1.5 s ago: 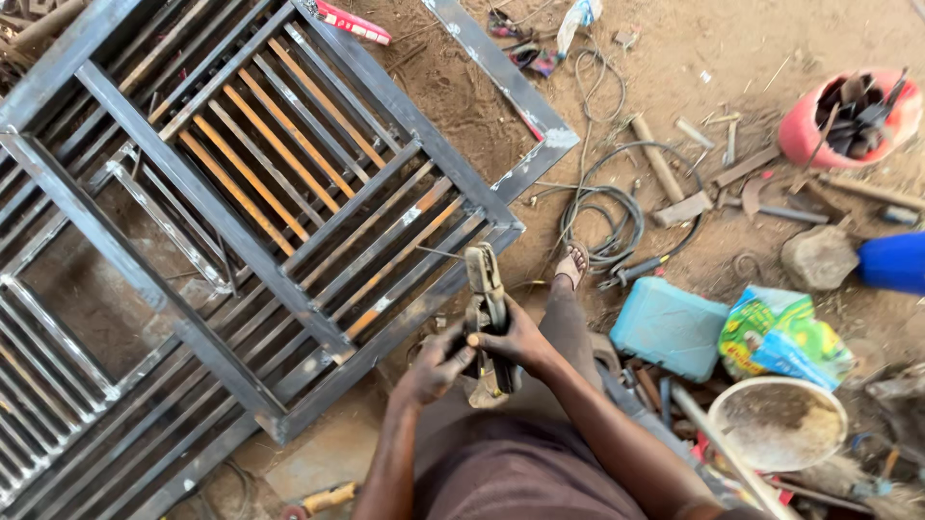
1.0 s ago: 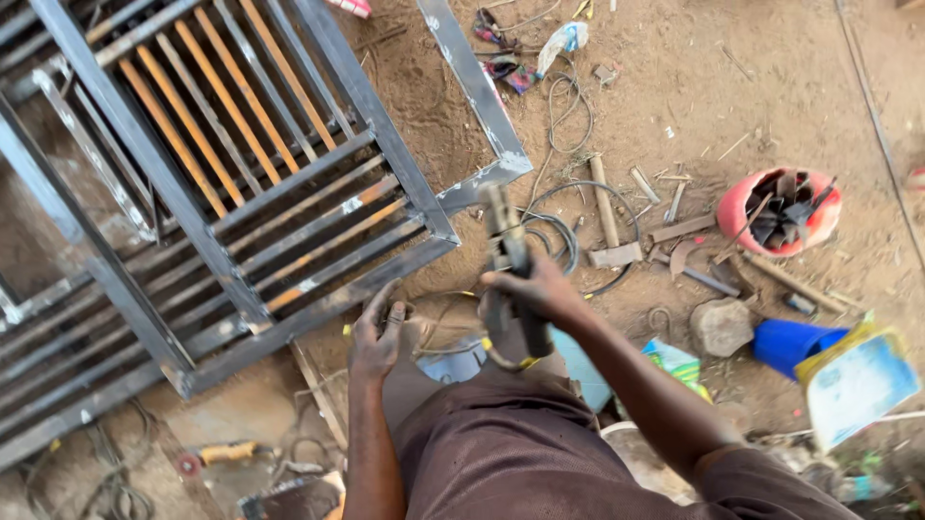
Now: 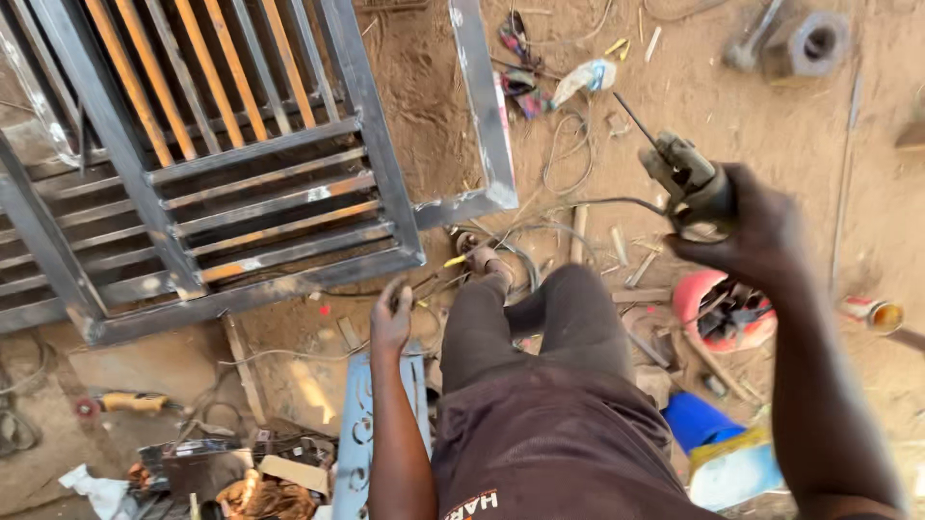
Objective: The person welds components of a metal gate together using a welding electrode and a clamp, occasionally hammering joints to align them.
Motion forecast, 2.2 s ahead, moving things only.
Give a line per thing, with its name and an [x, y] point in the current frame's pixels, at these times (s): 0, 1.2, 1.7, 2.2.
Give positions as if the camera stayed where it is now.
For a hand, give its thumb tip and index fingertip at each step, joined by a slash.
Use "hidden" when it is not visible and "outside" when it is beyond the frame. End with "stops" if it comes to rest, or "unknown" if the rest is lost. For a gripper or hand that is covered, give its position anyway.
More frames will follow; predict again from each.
welding electrode holder clamp with electrode: [691, 188] [495, 65] [487, 37] [491, 12]
left hand: [409, 290]/[402, 279] [377, 37]/[361, 33] [382, 58]/[373, 61] [372, 42]/[368, 44]
right hand: [668, 237]/[706, 173] [481, 102]/[515, 58] [470, 75]/[498, 43] [477, 62]/[504, 21]

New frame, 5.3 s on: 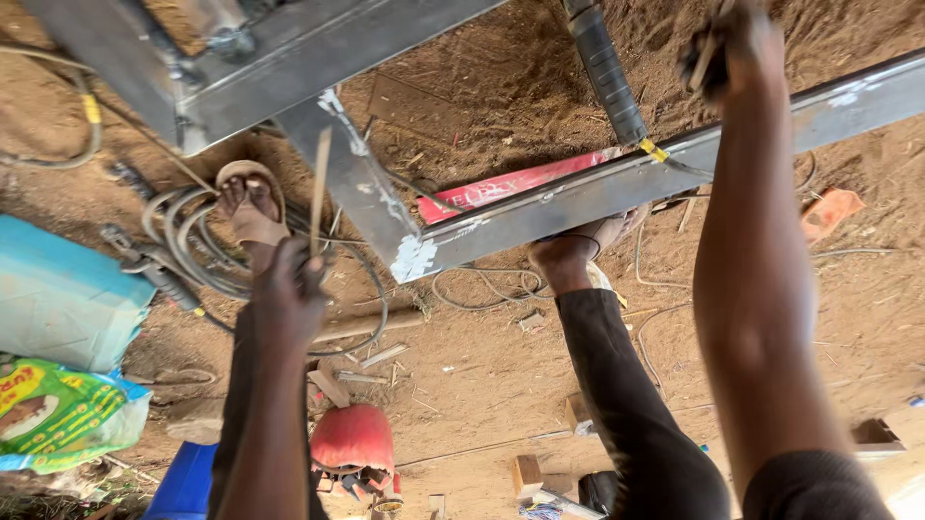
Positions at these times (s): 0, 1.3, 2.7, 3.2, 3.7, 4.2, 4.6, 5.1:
thin loose welding rod: [319, 191] [398, 98] [383, 102] [385, 103] [386, 104] [385, 115] [392, 106] [393, 103]
rusty flat metal bar: [707, 55] [488, 105] [536, 97] [473, 108] [477, 99] [524, 113] [537, 110] [464, 100]
left hand: [316, 259]/[318, 247] [374, 168]/[374, 144] [356, 165]/[357, 146] [354, 164]/[358, 145] [346, 157]/[345, 141] [354, 156]/[357, 155] [358, 156]/[359, 144] [362, 152]/[362, 146]
right hand: [731, 22]/[706, 16] [494, 137]/[483, 126] [515, 154]/[502, 152] [485, 146]/[480, 142] [494, 138]/[486, 160] [500, 165]/[495, 166] [527, 142]/[504, 158] [487, 137]/[488, 156]

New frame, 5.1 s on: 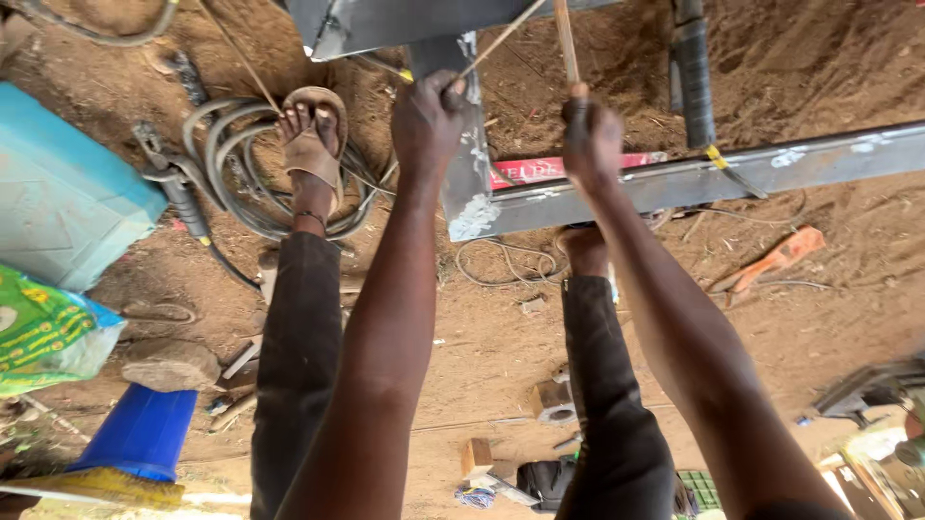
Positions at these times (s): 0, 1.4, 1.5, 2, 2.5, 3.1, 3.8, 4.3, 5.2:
rusty flat metal bar: [568, 51] [570, 56] [593, 88] [567, 51] [555, 56] [556, 70] [544, 52] [551, 65] [544, 81]
left hand: [457, 82]/[457, 76] [459, 77]/[459, 82] [463, 79]/[463, 79] [456, 75]/[460, 72] [462, 69]/[462, 65] [478, 66]/[476, 68] [479, 66]/[479, 65] [473, 66]/[472, 70] [467, 52]/[463, 62]
right hand: [584, 90]/[572, 114] [578, 111]/[563, 130] [584, 114]/[569, 131] [580, 103]/[568, 132] [580, 104]/[566, 105] [579, 103]/[570, 110] [574, 109]/[561, 127] [576, 118]/[566, 130] [570, 110]/[560, 118]

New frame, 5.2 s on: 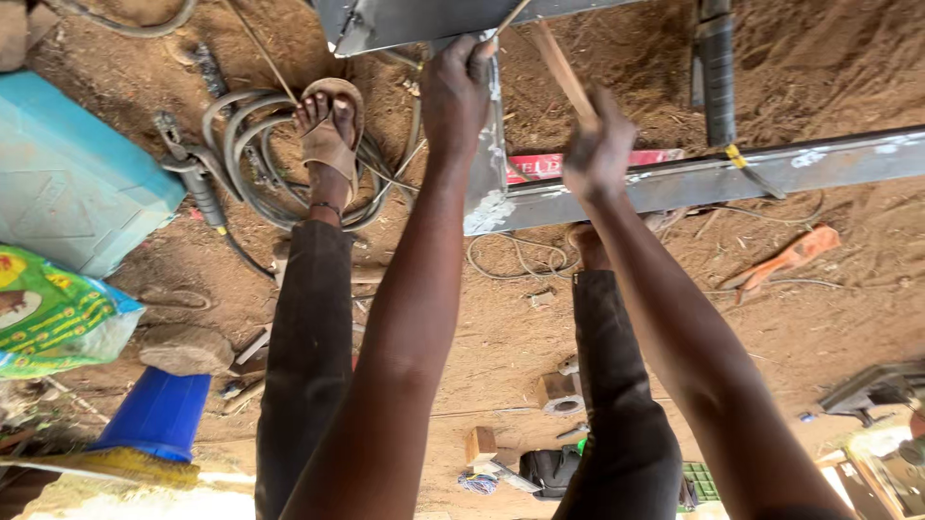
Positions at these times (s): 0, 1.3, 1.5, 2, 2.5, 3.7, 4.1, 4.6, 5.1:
welding electrode holder clamp with electrode: [715, 69] [715, 69] [715, 69] [715, 69] [715, 69] [715, 69] [715, 69] [715, 69] [688, 108]
thin loose welding rod: [512, 16] [514, 24] [517, 20] [511, 22] [495, 27] outside outside [386, 62] [467, 16]
rusty flat metal bar: [565, 75] [557, 49] [618, 70] [564, 36] [583, 35] [558, 133] [552, 110] stops
left hand: [488, 45]/[483, 54] [485, 64]/[491, 66] [485, 60]/[488, 63] [482, 57]/[481, 66] [469, 74]/[471, 76] [491, 127]/[492, 123] [495, 111]/[488, 127] [490, 95]/[509, 117] [501, 115]/[500, 153]
right hand: [591, 106]/[579, 113] [579, 100]/[570, 123] [591, 113]/[585, 127] [583, 81]/[566, 112] [597, 86]/[586, 110] [565, 207]/[559, 214] [615, 200]/[623, 178] [629, 188]/[638, 167] [679, 139]/[718, 115]

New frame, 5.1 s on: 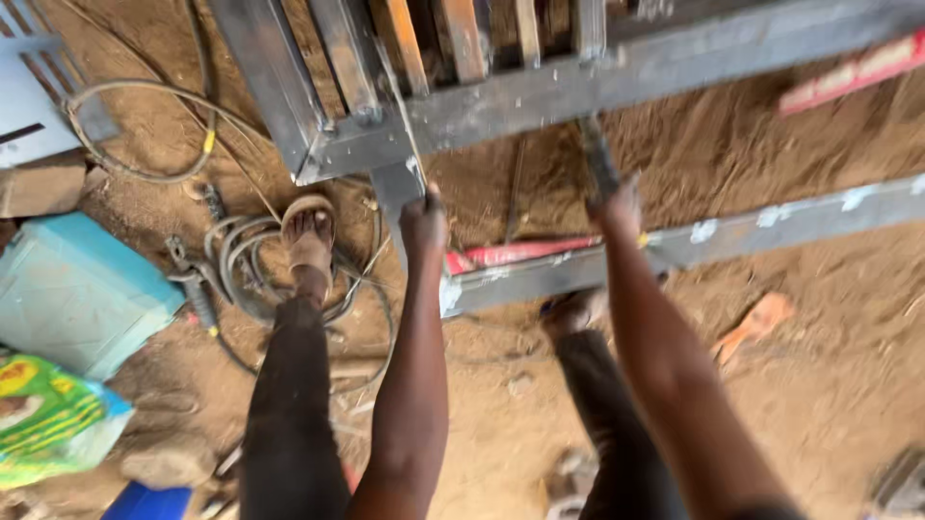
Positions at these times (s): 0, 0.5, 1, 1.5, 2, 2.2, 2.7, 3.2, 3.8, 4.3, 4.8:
welding electrode holder clamp with electrode: [601, 165] [565, 198] [629, 232] [681, 232] [602, 276] [574, 282] [467, 87] [470, 159] [447, 212] [376, 78] [345, 108]
thin loose welding rod: [402, 113] [388, 108] [254, 136] [251, 99] [286, 105] [196, 115] [324, 75] [281, 101] [323, 128] [244, 150] [195, 183]
left hand: [439, 184]/[444, 215] [409, 168]/[421, 180] [303, 179]/[323, 165] [297, 185]/[311, 208] [295, 191]/[308, 196] [253, 188]/[275, 188] [317, 161]/[334, 172] [314, 205]/[316, 201] [344, 200]/[357, 207] [306, 222]/[319, 209] [211, 263]/[220, 260]
right hand: [600, 190]/[628, 168] [567, 202]/[568, 219] [618, 282]/[646, 238] [633, 305]/[658, 258] [561, 335]/[585, 278] [529, 326]/[550, 272] [401, 203]/[438, 120] [455, 229]/[468, 154] [432, 256]/[445, 187] [365, 178]/[372, 71] [356, 206]/[331, 106]

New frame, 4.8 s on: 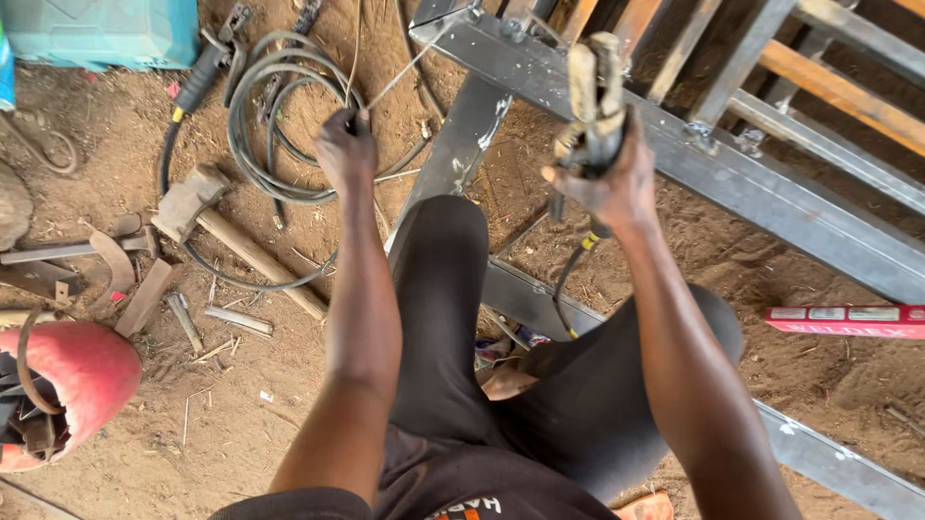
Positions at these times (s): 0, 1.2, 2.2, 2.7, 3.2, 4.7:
welding electrode holder clamp with electrode: [596, 113] [567, 170] [538, 129] [538, 128] [527, 131] [519, 124]
thin loose welding rod: [410, 61] [423, 69] [430, 69] [431, 67] [428, 66] [402, 71]
left hand: [357, 113]/[360, 118] [363, 84]/[356, 85] [362, 88]/[355, 88] stops
right hand: [556, 165]/[605, 105] [535, 199]/[580, 141] [507, 170]/[542, 123] [503, 170]/[539, 127] [499, 171]/[533, 123] [492, 165]/[527, 127]

